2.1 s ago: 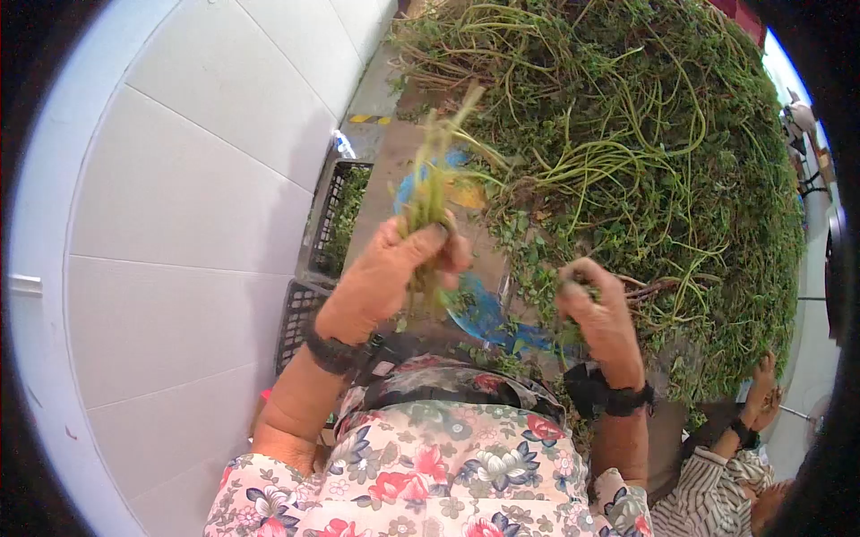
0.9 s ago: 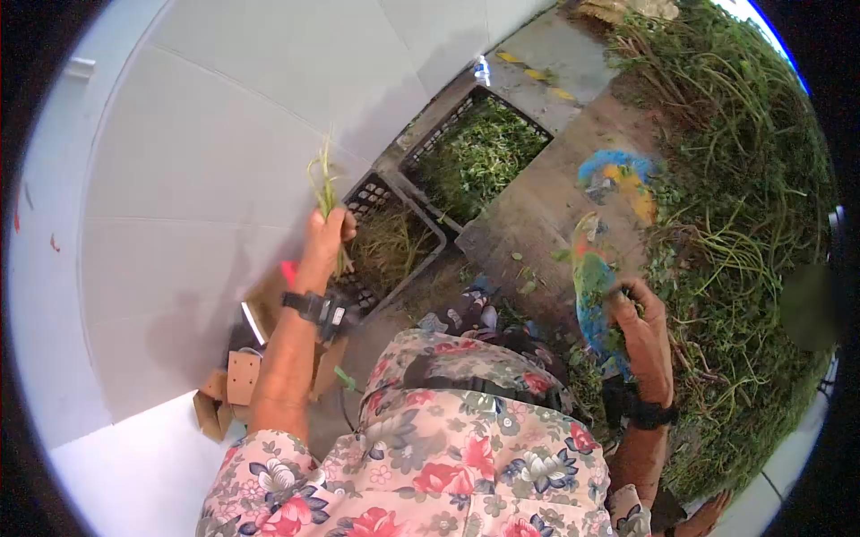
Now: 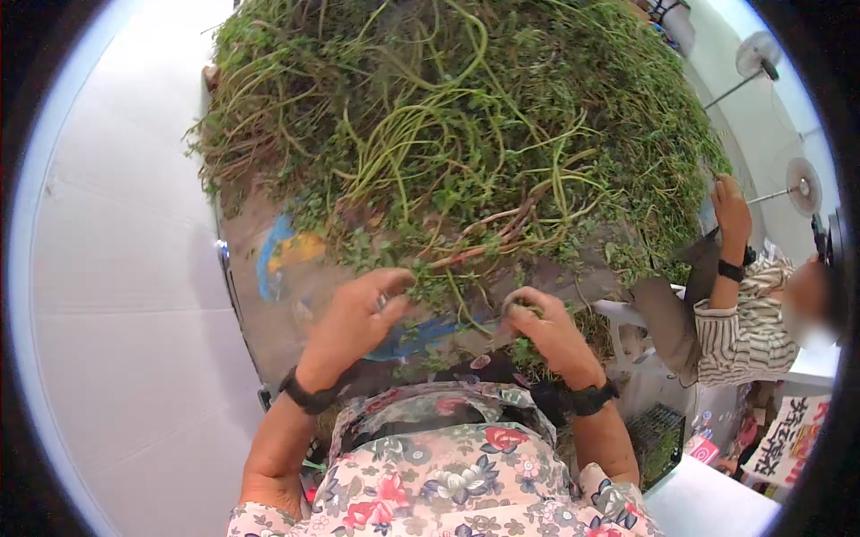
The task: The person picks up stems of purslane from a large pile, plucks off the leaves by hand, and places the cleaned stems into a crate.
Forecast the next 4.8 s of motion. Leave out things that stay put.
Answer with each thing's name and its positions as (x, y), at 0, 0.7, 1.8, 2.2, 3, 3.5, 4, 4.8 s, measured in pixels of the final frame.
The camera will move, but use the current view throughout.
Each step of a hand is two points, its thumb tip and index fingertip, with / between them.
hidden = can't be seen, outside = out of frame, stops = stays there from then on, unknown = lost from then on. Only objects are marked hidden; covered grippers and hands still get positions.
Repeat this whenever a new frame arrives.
thick branched reddish purslane stem: (486, 242) (530, 203) (324, 227) (399, 224) (378, 234) (363, 241) (372, 269) (360, 258)
left hand: (399, 301)/(404, 280) (471, 239)/(469, 220) (304, 274)/(306, 264) (331, 290)/(336, 272) (356, 271)/(367, 272) (325, 274)/(339, 277) (314, 295)/(315, 278) (450, 259)/(470, 263)
right hand: (510, 308)/(507, 315) (568, 219)/(570, 205) (553, 217)/(557, 214) (447, 250)/(432, 244) (504, 201)/(489, 200) (489, 235)/(482, 240) (570, 248)/(560, 250) (504, 253)/(505, 238)

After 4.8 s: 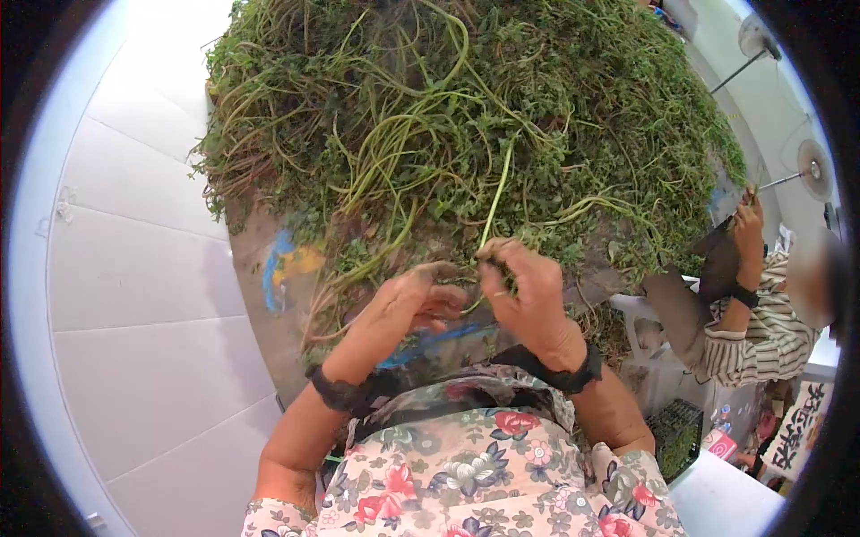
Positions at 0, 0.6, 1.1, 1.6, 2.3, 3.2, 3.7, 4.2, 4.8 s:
bunch of curved green purslane stems: (591, 205) (591, 204) (662, 175) (497, 186) (347, 280) (346, 278) (339, 277) (323, 291) (336, 297)
left hand: (431, 277)/(456, 277) (401, 275)/(418, 277) (388, 287)/(404, 288) (342, 289)/(351, 255) (346, 308)/(365, 286) (333, 274)/(361, 287) (326, 273)/(351, 279) (277, 257)/(291, 264) (307, 253)/(326, 267)
right hand: (486, 269)/(486, 253) (591, 224)/(596, 197) (653, 187)/(661, 171) (490, 249)/(468, 222) (357, 308)/(342, 301) (427, 293)/(415, 264) (440, 325)/(437, 314) (451, 328)/(447, 303) (413, 344)/(405, 320)

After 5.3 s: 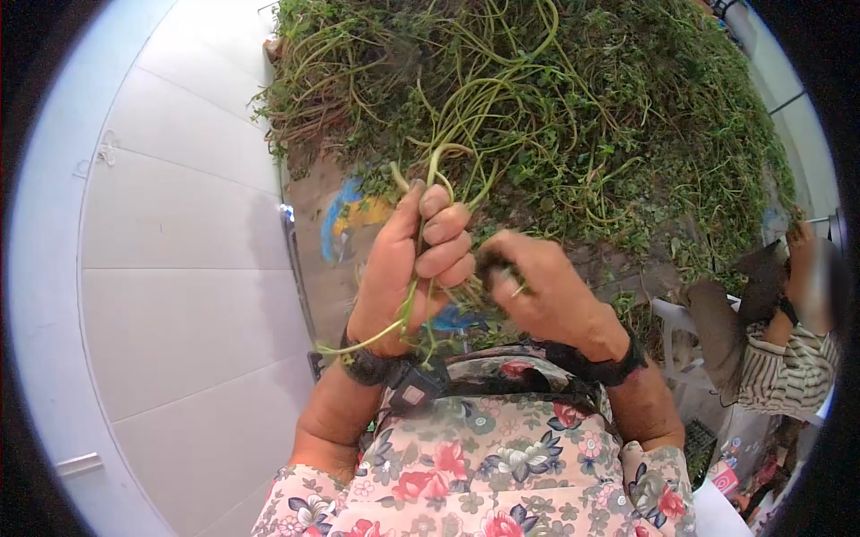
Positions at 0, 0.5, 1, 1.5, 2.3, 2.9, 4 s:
bunch of curved green purslane stems: (423, 235) (397, 222) (393, 219) (314, 266) (374, 271) stops
long leafy green purslane stem: hidden hidden hidden hidden hidden (568, 226) (628, 239)
left hand: (414, 183)/(420, 210) (384, 161)/(392, 183) (376, 171)/(400, 214) (316, 241)/(325, 246) (382, 259)/(385, 269) stops
right hand: (497, 273)/(488, 251) (474, 287)/(467, 262) (584, 198)/(576, 184) (553, 244)/(557, 226) (570, 283)/(580, 248) (558, 250)/(563, 233) (632, 238)/(635, 216)

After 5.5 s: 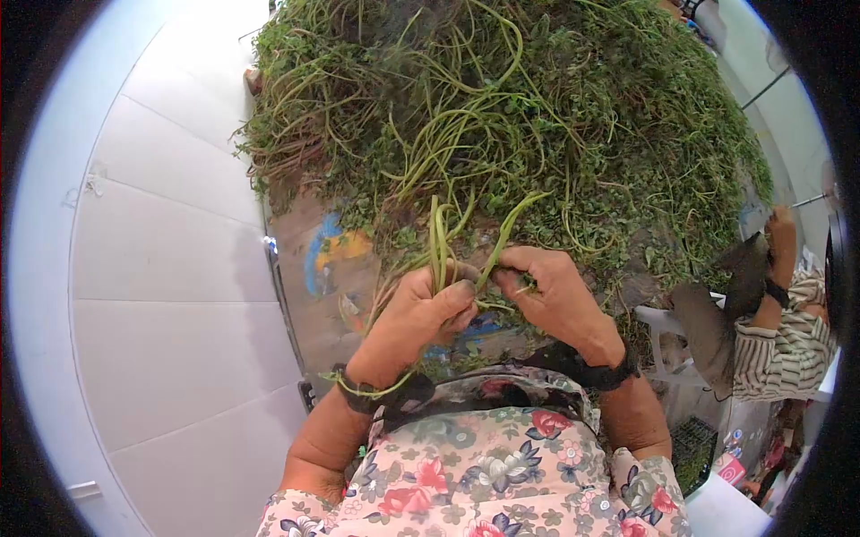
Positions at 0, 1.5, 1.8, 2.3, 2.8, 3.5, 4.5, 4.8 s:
bunch of curved green purslane stems: (439, 275) (384, 266) (381, 257) (369, 260) (383, 283) (316, 275) (423, 273) (359, 249)
long leafy green purslane stem: (493, 258) (407, 262) (423, 262) (460, 260) (420, 277) hidden hidden hidden
left hand: (471, 281)/(475, 294) (399, 252)/(411, 250) (403, 244)/(412, 239) (392, 252)/(399, 249) (403, 272)/(413, 269) (322, 260)/(340, 253) (448, 279)/(458, 291) (352, 224)/(375, 227)
right hand: (503, 280)/(497, 257) (590, 307)/(596, 284) (622, 284)/(625, 260) (472, 304)/(466, 295) (443, 325)/(436, 315) (479, 290)/(475, 286) (476, 251)/(479, 249) (485, 246)/(484, 253)

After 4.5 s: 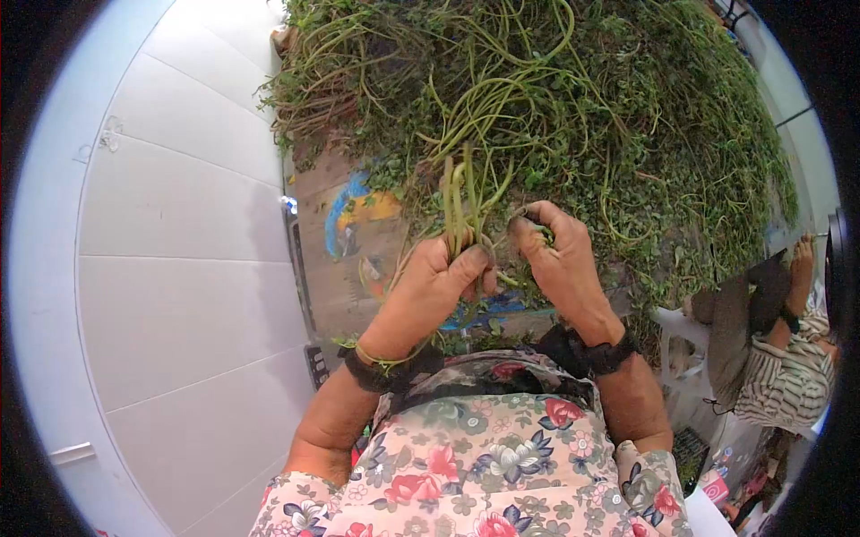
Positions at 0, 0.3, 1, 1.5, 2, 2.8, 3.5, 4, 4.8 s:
thick branched reddish purslane stem: (473, 228) (473, 228) (473, 228) (473, 228) (473, 228) (473, 228) (473, 228) (473, 228) (480, 261)
bunch of curved green purslane stems: (460, 242) (396, 209) (415, 221) (382, 237) (373, 242) (413, 227) (386, 236) (342, 248) (426, 289)
left hand: (486, 251)/(494, 265) (390, 182)/(415, 187) (399, 189)/(424, 196) (354, 188)/(371, 198) (349, 200)/(358, 213) (393, 204)/(418, 228) (365, 206)/(388, 231) (328, 231)/(347, 250) (437, 319)/(438, 311)
right hand: (517, 225)/(518, 223) (527, 221)/(524, 229) (497, 266)/(495, 245) (499, 289)/(497, 273) (557, 235)/(542, 222) (510, 248)/(508, 241) (524, 246)/(515, 237) (534, 298)/(528, 305) (510, 262)/(500, 270)

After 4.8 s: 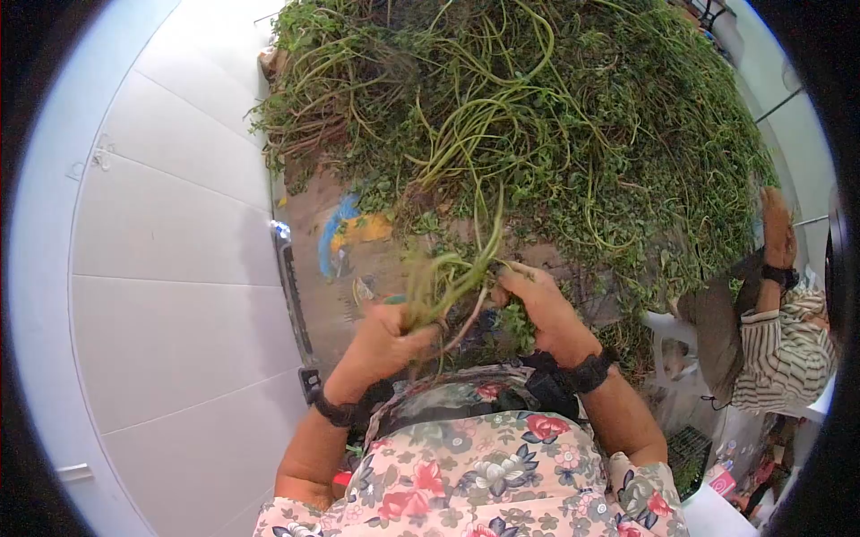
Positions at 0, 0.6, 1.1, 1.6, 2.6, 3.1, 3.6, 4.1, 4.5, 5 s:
thick branched reddish purslane stem: (473, 275) (587, 261) (723, 332) (684, 359) hidden hidden hidden hidden hidden hidden
bunch of curved green purslane stems: (421, 306) (423, 312) (370, 298) (507, 272) (397, 281) (392, 281) (449, 284) (434, 260) (433, 259) (382, 237)
thin leafy purslane sprig: hidden hidden hidden hidden (567, 293) (574, 279) (523, 248) (495, 279) (485, 281) (462, 262)
left hand: (433, 334)/(434, 327) (440, 330)/(452, 330) (383, 305)/(393, 313) (521, 278)/(531, 273) (411, 278)/(409, 292) (407, 283)/(414, 307) (477, 289)/(486, 276) (457, 277)/(464, 278) (458, 254)/(464, 257) (405, 226)/(421, 233)
right hand: (501, 276)/(492, 284) (646, 244)/(634, 226) (761, 338)/(791, 311) (736, 352)/(745, 348) (577, 288)/(587, 277) (585, 275)/(582, 272) (529, 248)/(517, 241) (516, 287)/(515, 264) (489, 299)/(493, 288) (511, 293)/(504, 273)

